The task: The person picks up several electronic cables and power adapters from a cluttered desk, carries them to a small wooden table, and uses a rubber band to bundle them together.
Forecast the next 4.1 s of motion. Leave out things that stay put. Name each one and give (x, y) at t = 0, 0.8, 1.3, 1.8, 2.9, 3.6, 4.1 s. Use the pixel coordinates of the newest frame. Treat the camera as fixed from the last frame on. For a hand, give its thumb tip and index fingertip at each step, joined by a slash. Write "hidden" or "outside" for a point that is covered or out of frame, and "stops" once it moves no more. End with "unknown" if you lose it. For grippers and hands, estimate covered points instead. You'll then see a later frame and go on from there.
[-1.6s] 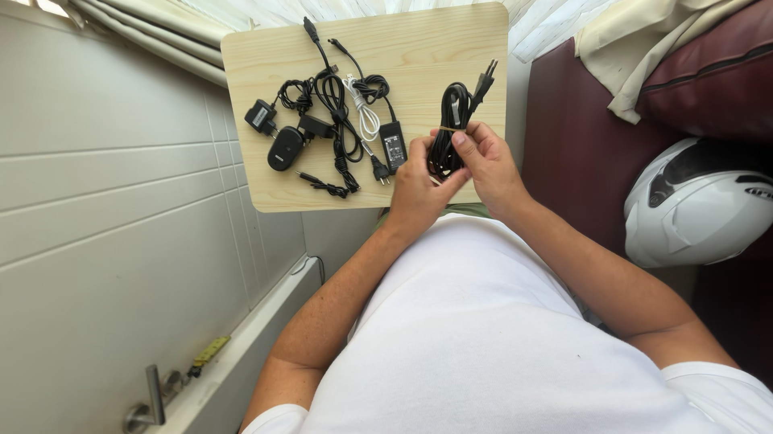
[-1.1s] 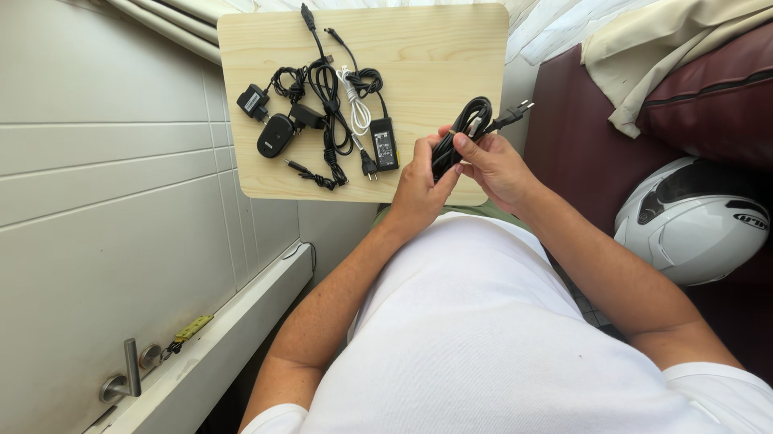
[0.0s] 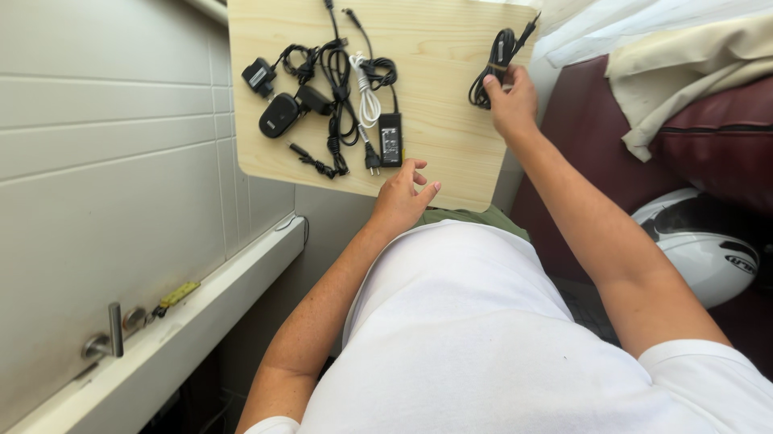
black power cord bundled with rubber band: (496, 69) (516, 69) (497, 38) (483, 48) stops
small black charger with thin coiled cable: (260, 76) (260, 76) (260, 76) (260, 76) (255, 56) (254, 100) (246, 101)
black oval device with cable: (279, 115) (279, 115) (279, 115) (279, 115) (279, 115) (252, 126) (261, 137)
loosely knotted thick black power cord: (337, 70) (337, 70) (337, 70) (337, 70) (337, 70) (315, 78) (322, 79)
left hand: (439, 186)/(423, 165) (315, 174)/(307, 162) (309, 162)/(301, 147) (292, 141)/(285, 126) (264, 67)/(258, 51) (254, 92)/(250, 84) (244, 89)/(243, 83)
right hand: (487, 79)/(497, 71) (408, 130)/(425, 99) (485, 74)/(498, 31) (362, 99)/(363, 94) (349, 150)/(355, 143) (264, 144)/(245, 129) (266, 141)/(257, 136)

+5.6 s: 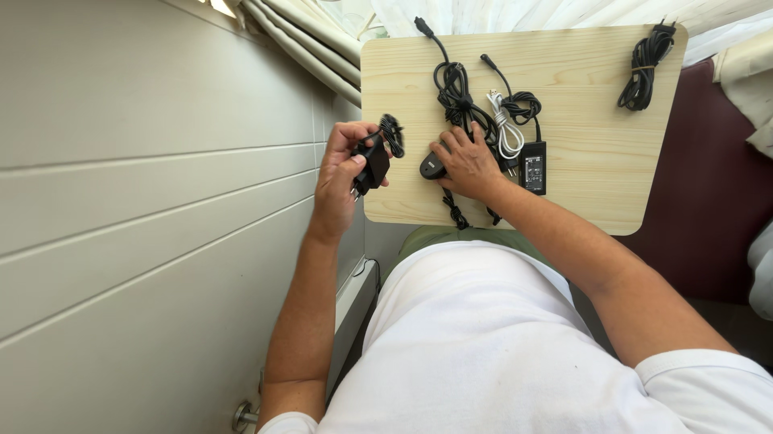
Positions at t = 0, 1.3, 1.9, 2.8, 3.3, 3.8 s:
small black charger with thin coiled cable: (372, 162) (467, 180) (472, 203) (456, 186) (460, 183) (460, 197)
left hand: (361, 159)/(371, 138) (460, 199)/(474, 187) (461, 179)/(458, 167) (446, 180)/(445, 185) (445, 178)/(444, 178) (438, 182)/(435, 178)
right hand: (440, 185)/(434, 143) (488, 180)/(494, 166) (483, 188)/(482, 159) (650, 110)/(606, 120) (534, 165)/(552, 149) (742, 133)/(712, 144)

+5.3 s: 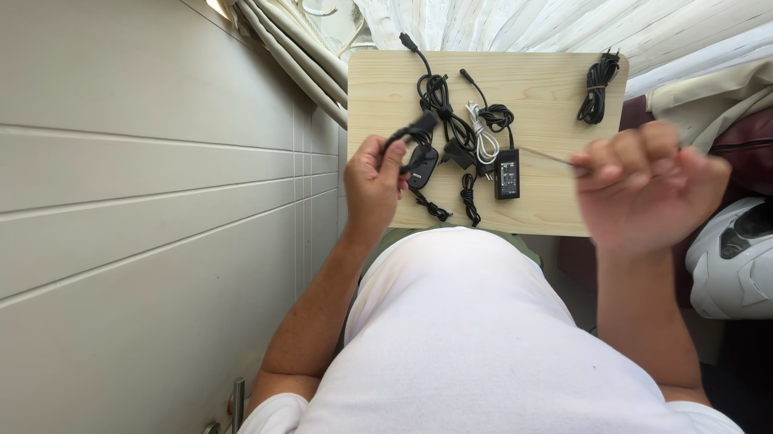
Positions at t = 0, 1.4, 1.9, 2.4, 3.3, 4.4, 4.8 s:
small black charger with thin coiled cable: (413, 133) (462, 162) (460, 177) (459, 188) (419, 168) (467, 182) (426, 180)
left hand: (408, 144)/(409, 162) (461, 171)/(444, 130) (460, 174)/(451, 168) (468, 174)/(476, 183) (409, 149)/(413, 161) (469, 175)/(470, 178) (414, 136)/(423, 138)
right hand: (656, 170)/(647, 195) (476, 175)/(477, 151) (482, 176)/(490, 147) (488, 168)/(486, 163) (653, 166)/(613, 196) (486, 175)/(493, 162) (591, 212)/(566, 199)

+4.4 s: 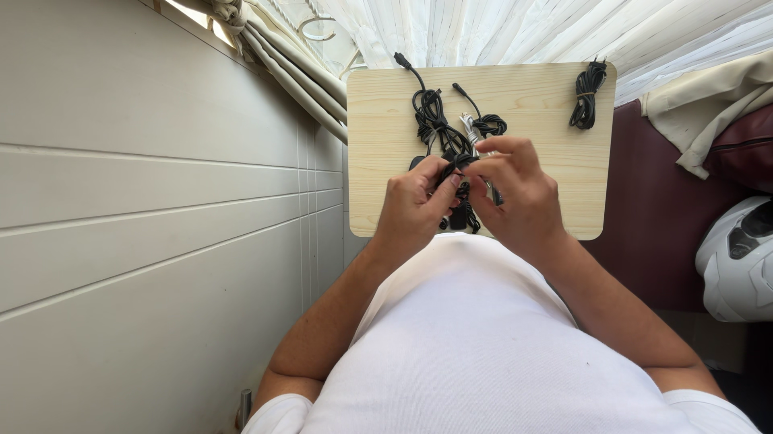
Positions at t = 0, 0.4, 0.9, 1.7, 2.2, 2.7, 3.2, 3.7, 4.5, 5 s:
small black charger with thin coiled cable: (457, 183) (416, 183) (391, 177) (450, 181) (432, 207) (430, 200) (453, 202) (465, 192) (409, 173) (397, 190)
left hand: (458, 177)/(460, 180) (404, 142)/(413, 144) (371, 136)/(383, 138) (452, 183)/(441, 180) (451, 181)/(443, 189) (428, 185)/(423, 194) (452, 201)/(446, 201) (468, 189)/(469, 179) (400, 146)/(405, 167) (395, 154)/(399, 173)
right hand: (473, 176)/(478, 162) (572, 204)/(546, 193) (589, 156)/(564, 180) (465, 176)/(451, 163) (470, 185)/(470, 179) (654, 117)/(642, 161) (542, 151)/(512, 150) (478, 190)/(481, 169) (649, 158)/(615, 206) (684, 111)/(643, 119)

